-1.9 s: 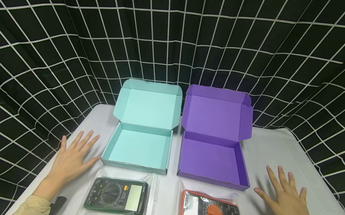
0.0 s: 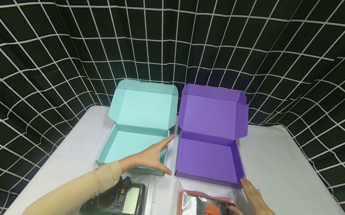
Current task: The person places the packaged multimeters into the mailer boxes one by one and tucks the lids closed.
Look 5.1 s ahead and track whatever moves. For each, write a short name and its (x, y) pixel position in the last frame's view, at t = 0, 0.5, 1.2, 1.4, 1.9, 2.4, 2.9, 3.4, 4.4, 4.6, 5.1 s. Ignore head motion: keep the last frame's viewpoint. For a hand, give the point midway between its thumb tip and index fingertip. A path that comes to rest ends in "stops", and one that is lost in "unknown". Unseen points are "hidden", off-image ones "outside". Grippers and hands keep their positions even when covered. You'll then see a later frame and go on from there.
red multimeter in plastic bag: (208, 206) (208, 206) (208, 206) (208, 206) (205, 205) (206, 205) (206, 205) (210, 205) (213, 200) (213, 197) (214, 192)
left hand: (177, 153) (183, 154) (184, 159) stops
right hand: (237, 192) (229, 198) (200, 204) (199, 204) (198, 205) (197, 204) (199, 205) (202, 205) (207, 194) (204, 197) (206, 192)

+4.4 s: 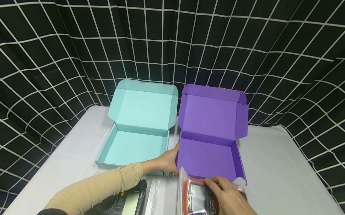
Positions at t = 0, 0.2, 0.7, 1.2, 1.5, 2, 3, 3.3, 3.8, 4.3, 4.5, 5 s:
red multimeter in plastic bag: (213, 200) (213, 197) (213, 192) (215, 185) (218, 179) (218, 174) (215, 161) (213, 156) (212, 152) (210, 149) stops
right hand: (207, 194) (204, 197) (206, 192) (211, 184) (214, 179) (215, 173) (212, 159) (211, 154) (209, 151) (206, 147) stops

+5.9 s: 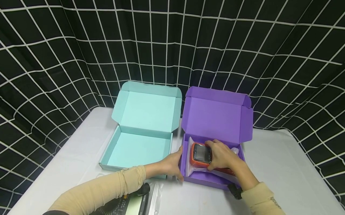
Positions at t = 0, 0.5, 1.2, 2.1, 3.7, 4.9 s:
purple mailer box: (213, 138) (213, 138) (213, 138) (219, 146) (224, 152) (230, 157)
left hand: (187, 162) (187, 162) (187, 162) (193, 129) (188, 133) (186, 131)
right hand: (210, 157) (209, 158) (208, 159) (254, 123) (261, 151) (279, 156)

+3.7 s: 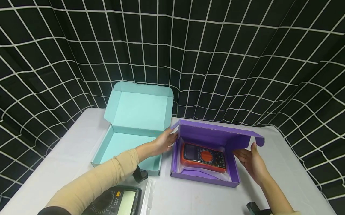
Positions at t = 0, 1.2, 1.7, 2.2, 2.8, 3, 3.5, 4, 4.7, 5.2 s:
purple mailer box: (208, 143) (209, 147) (208, 150) (207, 156) (207, 159) (207, 158) (206, 159) (206, 161) (206, 163) (205, 164)
left hand: (179, 131) (177, 129) (177, 132) (177, 140) (176, 150) (178, 156) (176, 166) (175, 175) (176, 180) (175, 182)
right hand: (249, 146) (263, 150) unknown

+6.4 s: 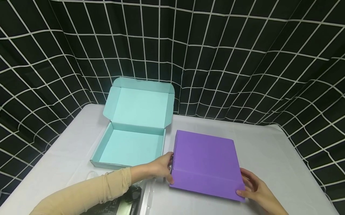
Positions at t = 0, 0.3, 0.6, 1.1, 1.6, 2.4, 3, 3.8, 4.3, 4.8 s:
right hand: (240, 179) (242, 178) (241, 177) (239, 178) (239, 178) (237, 179) (237, 180) (237, 179) (237, 179) (239, 171)

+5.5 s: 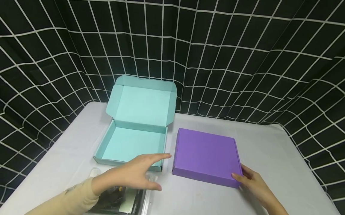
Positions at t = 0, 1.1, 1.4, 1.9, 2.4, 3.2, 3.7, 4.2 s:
black and green multimeter in plastic bag: (114, 198) (114, 198) (114, 198) (114, 198) (112, 196) (111, 198) (109, 200) (108, 190)
left hand: (169, 172) (130, 202) (130, 201) (130, 201) (130, 201) (131, 203) (128, 207) (124, 194)
right hand: (240, 170) (233, 156) (201, 158) (167, 157) (164, 157) stops

